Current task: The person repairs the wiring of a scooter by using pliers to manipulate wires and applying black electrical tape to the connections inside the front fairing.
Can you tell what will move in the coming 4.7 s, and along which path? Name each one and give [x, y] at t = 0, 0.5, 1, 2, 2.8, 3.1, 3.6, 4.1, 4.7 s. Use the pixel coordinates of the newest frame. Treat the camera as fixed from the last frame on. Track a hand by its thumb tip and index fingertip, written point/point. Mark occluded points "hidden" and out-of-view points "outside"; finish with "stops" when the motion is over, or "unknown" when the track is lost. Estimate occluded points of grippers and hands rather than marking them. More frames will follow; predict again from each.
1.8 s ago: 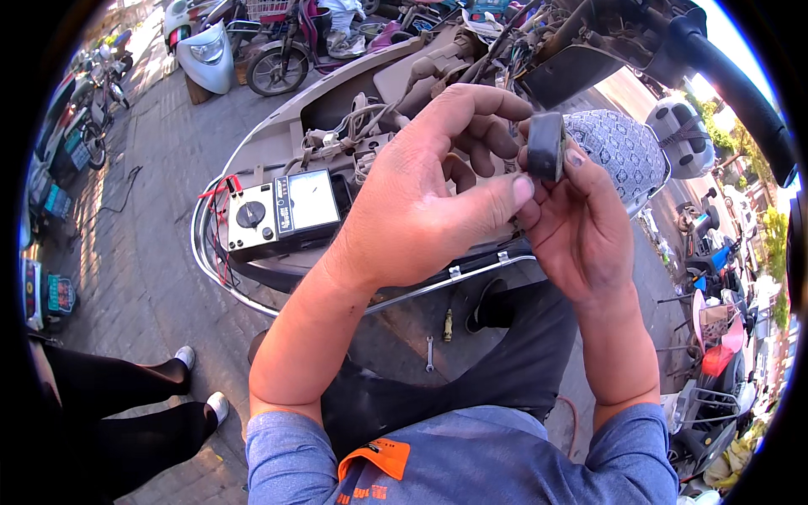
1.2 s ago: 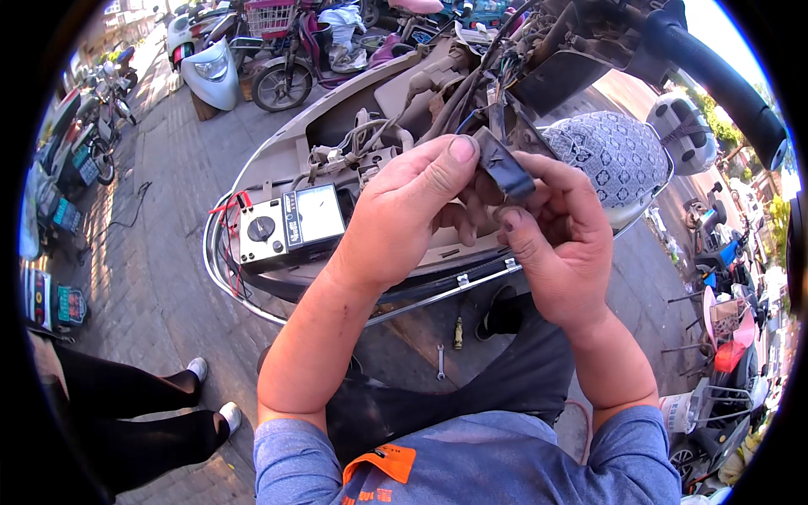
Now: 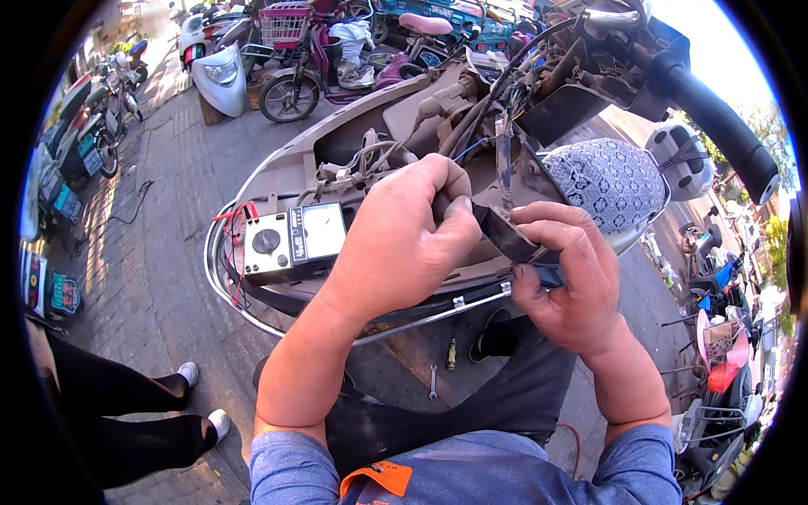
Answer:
roll of black electrical tape: [508, 235] [506, 185] [488, 164] [495, 171] hidden hidden [481, 154] [480, 151] hidden
left hand: [461, 209]/[456, 205] [431, 135]/[423, 130] [464, 137]/[458, 146] [466, 148]/[468, 149] [458, 158]/[452, 152] [471, 149]/[464, 136] [462, 136]/[456, 135] [457, 137]/[452, 135] [485, 149]/[476, 138]
right hand: [520, 261]/[525, 227] [511, 206]/[518, 185] [490, 183]/[498, 169] [493, 195]/[505, 171] [455, 101]/[482, 108] [479, 161]/[488, 108] [478, 169]/[492, 136] [488, 170]/[502, 151] [491, 98]/[502, 101]

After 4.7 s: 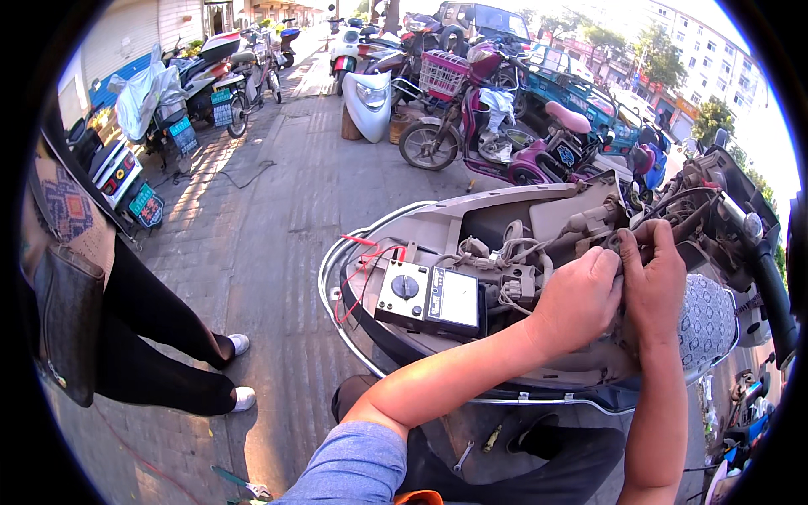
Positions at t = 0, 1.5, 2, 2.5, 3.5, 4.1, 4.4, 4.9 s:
roll of black electrical tape: hidden [612, 286] [621, 298] [604, 245] [609, 248] [612, 253] [609, 248] [604, 257]
thin blue wire: hidden hidden hidden [618, 268] [608, 268] [604, 268] [602, 263] hidden
left hand: [614, 279]/[610, 268] [601, 272]/[604, 260] [598, 311]/[627, 269] [612, 267]/[601, 247] [600, 271]/[603, 225] [602, 269]/[613, 228] [601, 269]/[610, 226] [601, 267]/[594, 241]
right hand: [631, 237]/[637, 240] [627, 277]/[618, 265] [631, 277]/[622, 264] [625, 274]/[623, 265] [625, 277]/[628, 264] [623, 279]/[630, 269] [621, 274]/[627, 268] [623, 270]/[628, 265]

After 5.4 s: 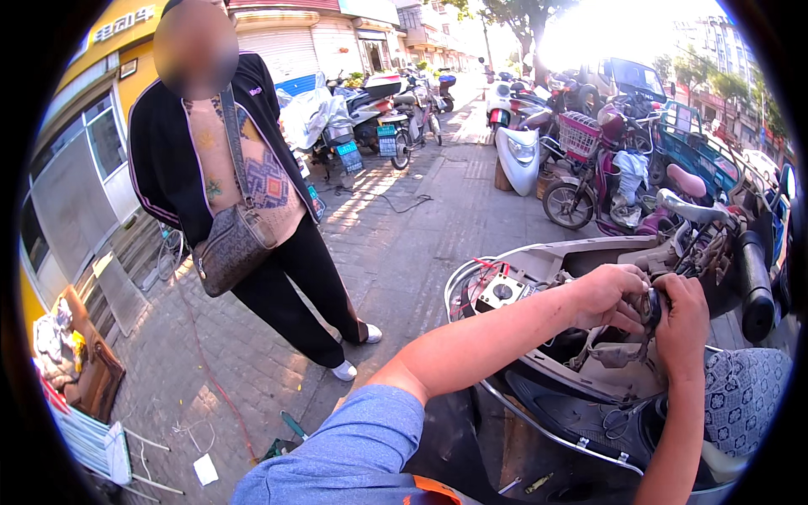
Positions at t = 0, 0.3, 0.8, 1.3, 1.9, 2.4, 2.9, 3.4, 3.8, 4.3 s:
roll of black electrical tape: [651, 307] [647, 292] [635, 285] [651, 273] [649, 265] [652, 279] [655, 293] [658, 308] [641, 305] hidden
left hand: [643, 291]/[652, 287] [640, 284]/[638, 272] [627, 275]/[633, 270] [636, 268]/[640, 273] [645, 283]/[639, 258] [644, 266]/[640, 263] [646, 301]/[647, 298] [647, 291]/[645, 297] [637, 281]/[642, 284] [642, 291]/[647, 294]
right hand: [666, 296]/[662, 289] [658, 292]/[656, 281] [652, 290]/[650, 276] [661, 280]/[660, 273] [656, 282]/[664, 275] [656, 294]/[658, 284] [658, 294]/[659, 289] [651, 305]/[665, 306] [634, 310]/[652, 301] [637, 337]/[644, 311]

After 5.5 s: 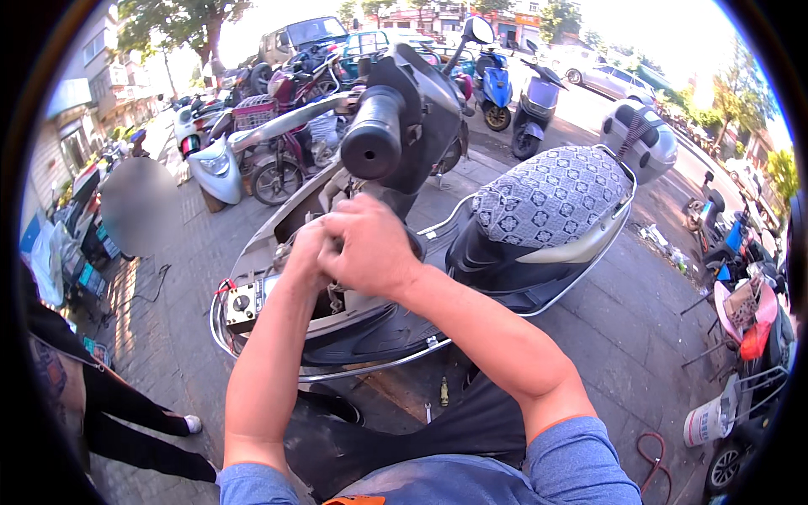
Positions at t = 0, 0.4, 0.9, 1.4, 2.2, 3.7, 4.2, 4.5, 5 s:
metal scissors: [441, 300] [441, 300] [441, 300] [441, 300] [460, 297] [404, 240] [408, 252] [404, 255] [401, 259]
thin blue wire: hidden [336, 258] [326, 257] [325, 252] [356, 250] [352, 224] [384, 240] hidden hidden
left hand: [340, 214]/[347, 214] [334, 218]/[340, 226] [318, 237]/[323, 215] [324, 256]/[322, 229] [348, 249]/[344, 231] [360, 221]/[366, 226] [377, 230]/[386, 224] [380, 229]/[370, 245] [380, 231]/[365, 249]
right hand: [328, 249]/[335, 242] [355, 389]/[355, 380] [430, 336]/[441, 322] [411, 332]/[414, 324] [444, 313]/[448, 313] [411, 266]/[444, 255] [416, 276]/[447, 272] [404, 280]/[441, 282] [399, 286]/[437, 286]

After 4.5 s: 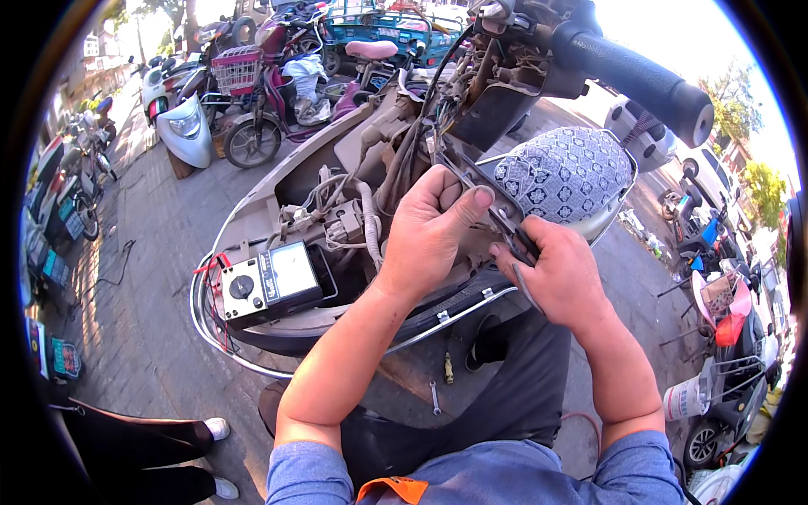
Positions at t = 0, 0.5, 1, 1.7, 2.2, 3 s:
metal scissors: [504, 223] [504, 229] [503, 227] [516, 212] [553, 260] [472, 264]
thin blue wire: hidden hidden hidden [451, 175] [436, 163] [451, 117]
left hand: [487, 188]/[462, 207] [486, 190]/[453, 212] [485, 194]/[456, 212] [462, 181]/[455, 201] [436, 172]/[450, 169] [442, 120]/[441, 107]
right hand: [493, 254]/[531, 257] [488, 260]/[528, 261] [484, 263]/[524, 267] [493, 242]/[533, 251] [529, 285]/[543, 287] [465, 276]/[467, 281]

